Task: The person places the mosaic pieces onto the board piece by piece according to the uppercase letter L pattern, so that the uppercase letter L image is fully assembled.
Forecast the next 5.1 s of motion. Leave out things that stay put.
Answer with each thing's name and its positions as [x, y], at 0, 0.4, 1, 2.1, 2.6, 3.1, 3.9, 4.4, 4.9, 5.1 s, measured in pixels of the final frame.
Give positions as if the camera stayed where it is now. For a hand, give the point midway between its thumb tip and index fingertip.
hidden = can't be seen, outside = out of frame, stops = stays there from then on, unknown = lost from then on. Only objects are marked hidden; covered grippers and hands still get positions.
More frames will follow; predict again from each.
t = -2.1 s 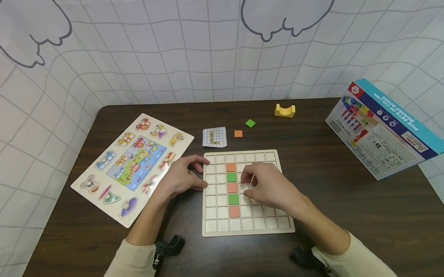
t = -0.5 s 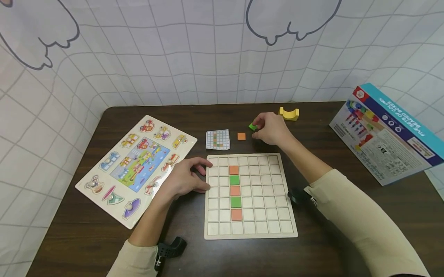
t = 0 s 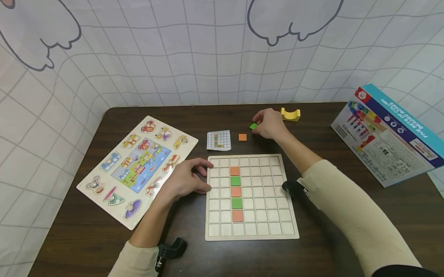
green square mosaic tile: [254, 126] [254, 127] [257, 129] [258, 147] [260, 161] [257, 181] [253, 204] [251, 212] [250, 214] [250, 216]
right hand: [252, 127] [253, 127] [256, 129] [256, 147] [257, 161] [256, 180] [251, 204] [250, 211] stops

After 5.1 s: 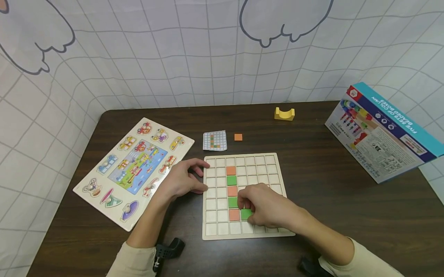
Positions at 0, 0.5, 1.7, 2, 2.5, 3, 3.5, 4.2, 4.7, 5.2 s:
orange square mosaic tile: [239, 137] [239, 137] [239, 137] [238, 138] [238, 137] [238, 138] [239, 139] [241, 141] [244, 144] [245, 151]
right hand: [245, 212] [246, 211] [242, 150] [239, 140] [236, 137] [236, 139] [237, 139] [240, 142] [242, 145] [242, 153]

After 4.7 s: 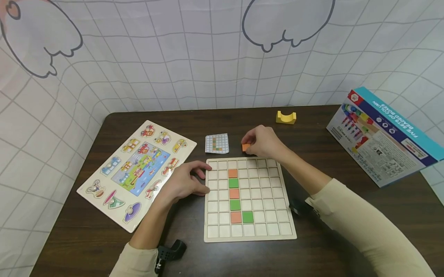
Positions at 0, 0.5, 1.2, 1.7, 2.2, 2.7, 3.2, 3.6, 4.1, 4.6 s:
orange square mosaic tile: [246, 147] [246, 154] [250, 168] [252, 180] [255, 191] [258, 204] [259, 212] [259, 216] stops
right hand: [244, 148] [244, 155] [248, 169] [249, 180] [253, 190] [256, 203] [258, 210] stops

